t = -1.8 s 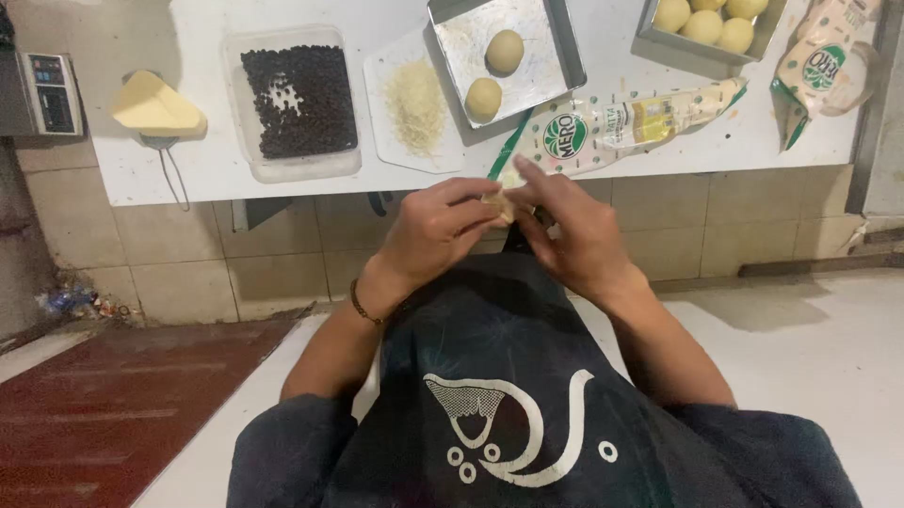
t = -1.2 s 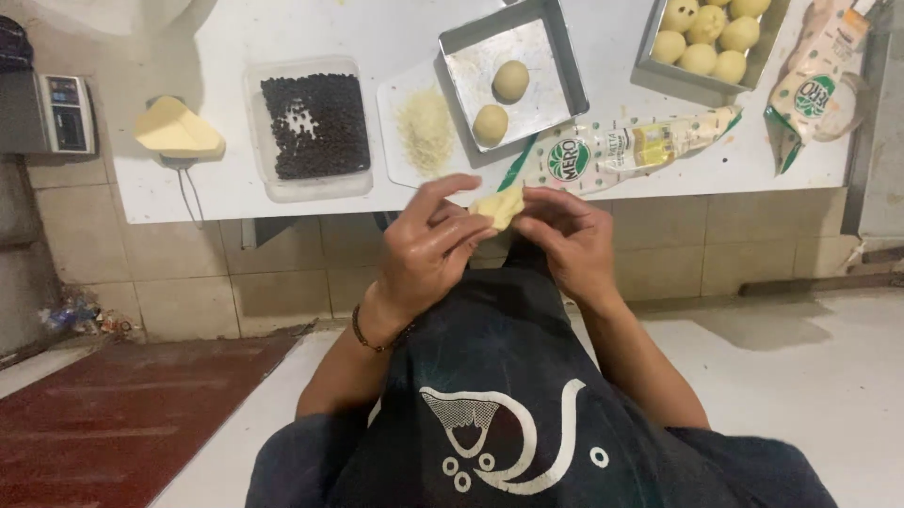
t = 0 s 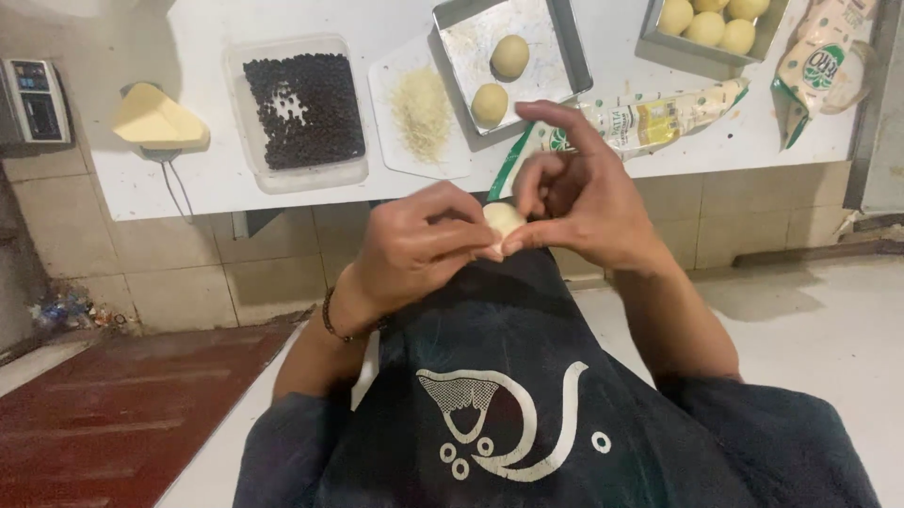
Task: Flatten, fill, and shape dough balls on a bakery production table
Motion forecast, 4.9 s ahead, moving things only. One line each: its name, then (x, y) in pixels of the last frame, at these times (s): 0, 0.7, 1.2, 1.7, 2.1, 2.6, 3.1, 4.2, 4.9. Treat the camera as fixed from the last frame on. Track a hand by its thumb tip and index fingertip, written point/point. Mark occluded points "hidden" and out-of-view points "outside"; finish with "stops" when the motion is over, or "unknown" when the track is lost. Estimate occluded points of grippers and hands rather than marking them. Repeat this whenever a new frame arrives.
pale yellow dough ball: (501, 223) (526, 161) (523, 178) (517, 194) (514, 207) (495, 211) (474, 236) (526, 7) (528, 13)
left hand: (504, 252)/(498, 241) (505, 170)/(513, 158) (524, 189)/(514, 182) (510, 197)/(513, 202) (507, 215)/(510, 217) (485, 216)/(491, 225) (461, 240)/(467, 243) (336, 246)/(337, 242) (466, 205)/(463, 209)
right hand: (503, 255)/(516, 115) (580, 135)/(520, 108) (549, 121)/(488, 117) (565, 135)/(472, 137) (563, 139)/(478, 139) (551, 153)/(465, 154) (485, 213)/(455, 216) outside/(531, 4) (661, 66)/(669, 57)

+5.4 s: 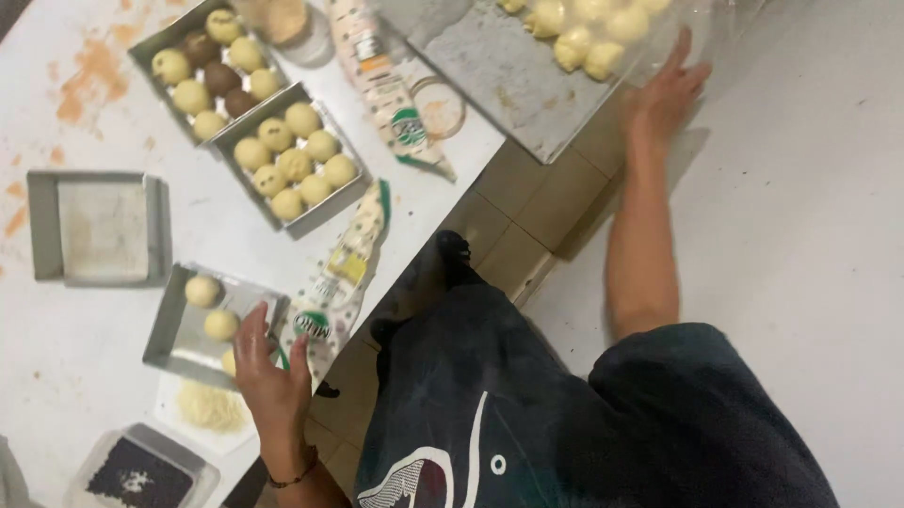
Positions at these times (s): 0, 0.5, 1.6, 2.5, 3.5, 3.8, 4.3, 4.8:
pale yellow dough ball: (603, 59) (603, 59) (462, 236) (304, 392) (291, 423) (303, 427) (338, 367) (358, 361)
clear plastic sheet: (657, 25) outside outside outside hidden hidden hidden hidden
left hand: (302, 335)/(263, 304) (401, 258)/(385, 236) (464, 232)/(436, 206) (229, 482)/(190, 449) outside/(213, 489) outside/(216, 465) (273, 483)/(226, 488) (338, 386)/(325, 370)
right hand: (640, 97)/(691, 31) (674, 17)/outside (462, 250)/(456, 190) (249, 459)/(242, 420) (232, 473)/(222, 478) (257, 447)/(254, 437) (296, 395)/(288, 378) (324, 377)/(318, 359)

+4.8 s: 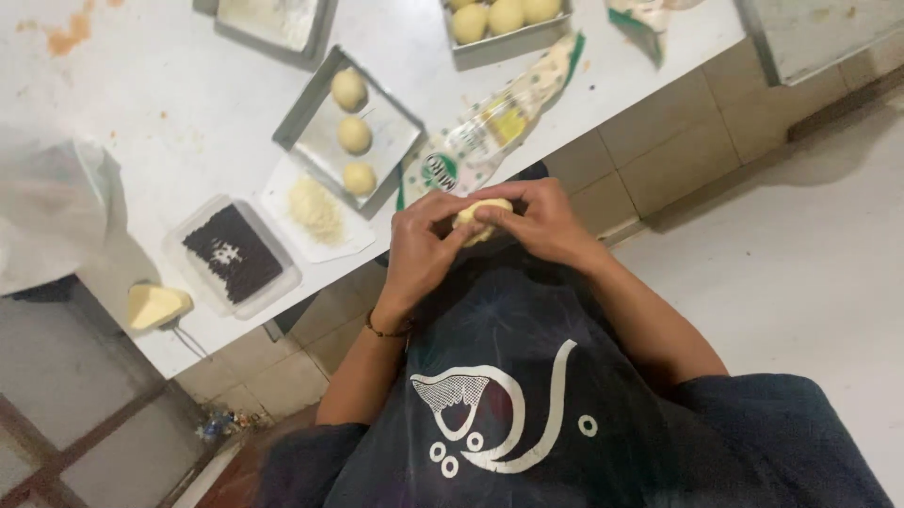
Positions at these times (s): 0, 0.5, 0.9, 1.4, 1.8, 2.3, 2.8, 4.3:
pale yellow dough ball: (482, 219) (596, 140) (630, 91) (636, 77) (645, 82) (649, 84) (658, 65) (400, 227)
Mero piping bag with yellow label: (484, 138) (484, 138) (472, 148) (523, 168) (532, 177) (532, 176) (508, 140) (494, 142)
left hand: (481, 226)/(477, 203) (566, 113)/(536, 68) (557, 108)/(554, 73) (643, 110)/(604, 108) (641, 114)/(612, 114) (639, 122)/(617, 121) (623, 88)/(582, 58) (367, 236)/(371, 226)
right hand: (475, 209)/(471, 191) (619, 128)/(616, 127) (656, 80)/(639, 75) (674, 65)/(649, 62) (683, 71)/(656, 66) (686, 73)/(660, 67) (698, 57)/(676, 48) (422, 217)/(433, 162)

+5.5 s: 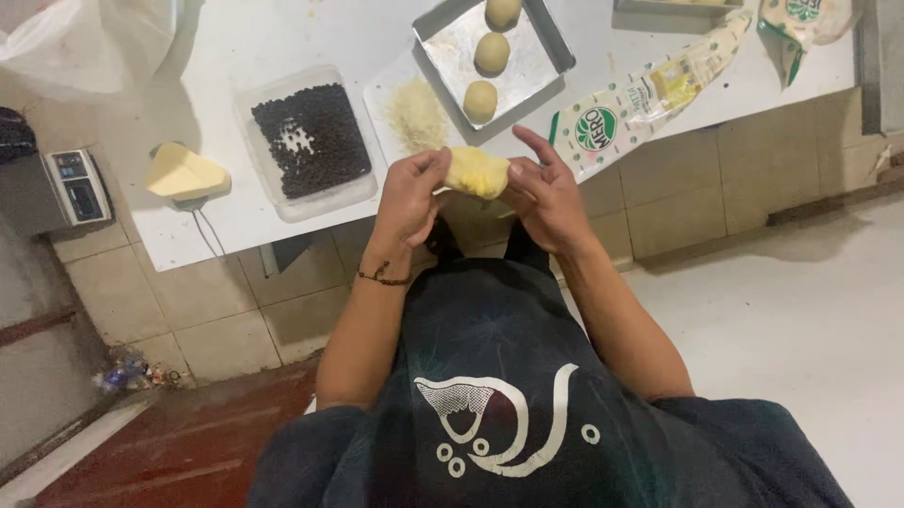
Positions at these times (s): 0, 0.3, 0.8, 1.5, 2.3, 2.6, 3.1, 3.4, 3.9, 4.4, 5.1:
pale yellow dough ball: (476, 172) (483, 171) (487, 176) (484, 169) (497, 178) (496, 197) (505, 197) (509, 211) (505, 186) (501, 184) (493, 206)
left hand: (450, 150)/(462, 156) (459, 166)/(465, 159) (450, 174)/(452, 173) (450, 169)/(452, 166) (490, 213)/(493, 167) (488, 209)/(492, 173) (490, 191)/(489, 179) (505, 210)/(504, 203) (499, 193)/(496, 186) (499, 193)/(501, 189) (503, 213)/(499, 208)
right hand: (509, 170)/(516, 131) (508, 170)/(528, 125) (520, 173)/(545, 123) (520, 163)/(536, 131) (507, 185)/(539, 139) (509, 203)/(538, 142) (513, 193)/(533, 146) (509, 204)/(520, 149) (507, 202)/(520, 161) (517, 186)/(505, 169) (508, 213)/(531, 153)

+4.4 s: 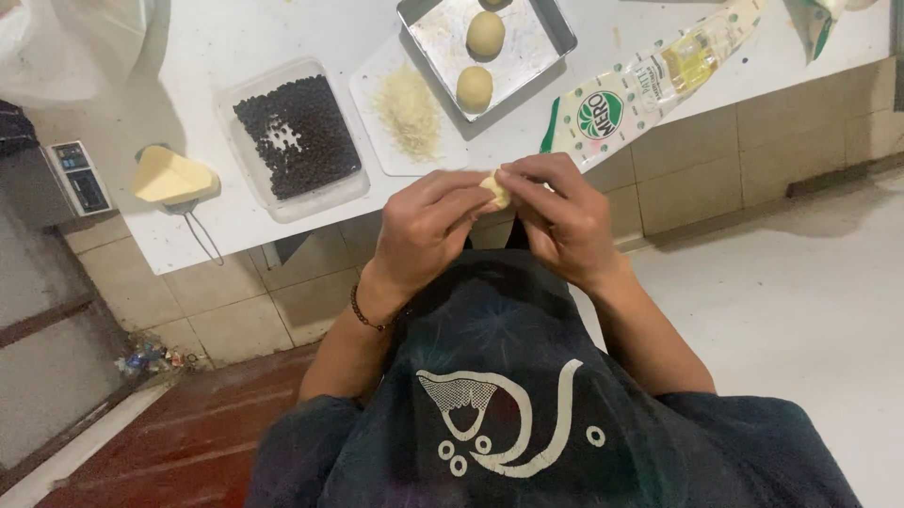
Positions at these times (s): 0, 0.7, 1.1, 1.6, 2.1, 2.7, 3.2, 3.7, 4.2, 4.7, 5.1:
pale yellow dough ball: (494, 190) (484, 218) (502, 242) (534, 218) (636, 118) (722, 48) (722, 58) (693, 83) (521, 66) (438, 23) (438, 32)
left hand: (492, 201)/(494, 196) (494, 227)/(490, 221) (493, 244)/(495, 239) (520, 239)/(515, 225) (633, 133)/(623, 123) (725, 48)/(724, 44) (728, 71)/(727, 76) (683, 93)/(685, 99) (465, 128)/(464, 103) (308, 177)/(301, 164) (292, 149)/(286, 137)
right hand: (512, 191)/(497, 175) (501, 222)/(524, 160) (514, 239)/(526, 101) (523, 237)/(527, 95) (722, 47)/(602, 22) outside outside/(639, 3) outside/(617, 45) (519, 83)/(493, 41) (443, 47)/outside (437, 65)/outside

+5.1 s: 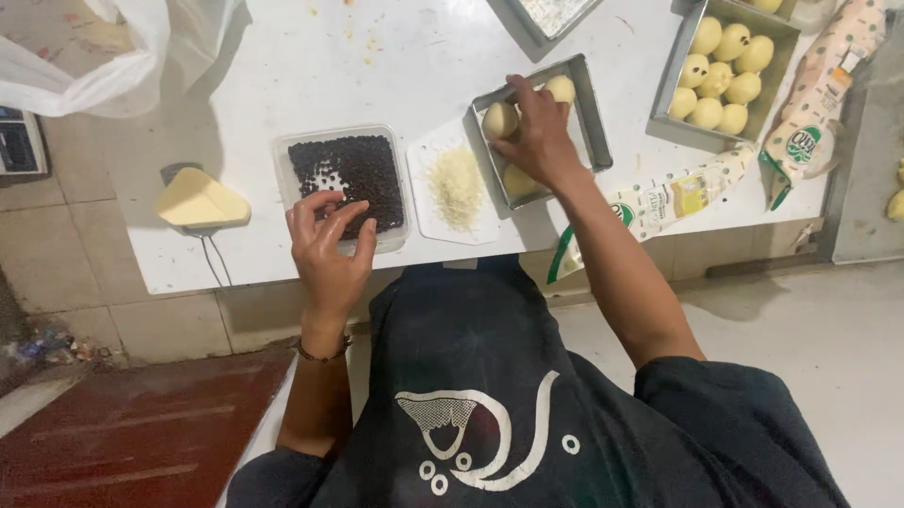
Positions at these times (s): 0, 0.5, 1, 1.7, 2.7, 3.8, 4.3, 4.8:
pale yellow dough piece: (897, 206) (897, 206) (897, 206) (898, 213) (646, 219) (517, 259) (499, 258) (490, 283)
left hand: (368, 216)/(366, 205) (380, 200)/(379, 191) (525, 197)/(527, 188) (836, 224)/(837, 210) (654, 233)/(631, 186) (518, 266)/(506, 223) (492, 259)/(483, 225) (496, 293)/(481, 234)
right hand: (490, 147)/(507, 81) (490, 127)/(489, 110) (780, 149)/(804, 137) (878, 211)/outside (653, 220)/(667, 172) (536, 238)/(522, 226) (517, 251)/(517, 219) (499, 269)/(494, 260)

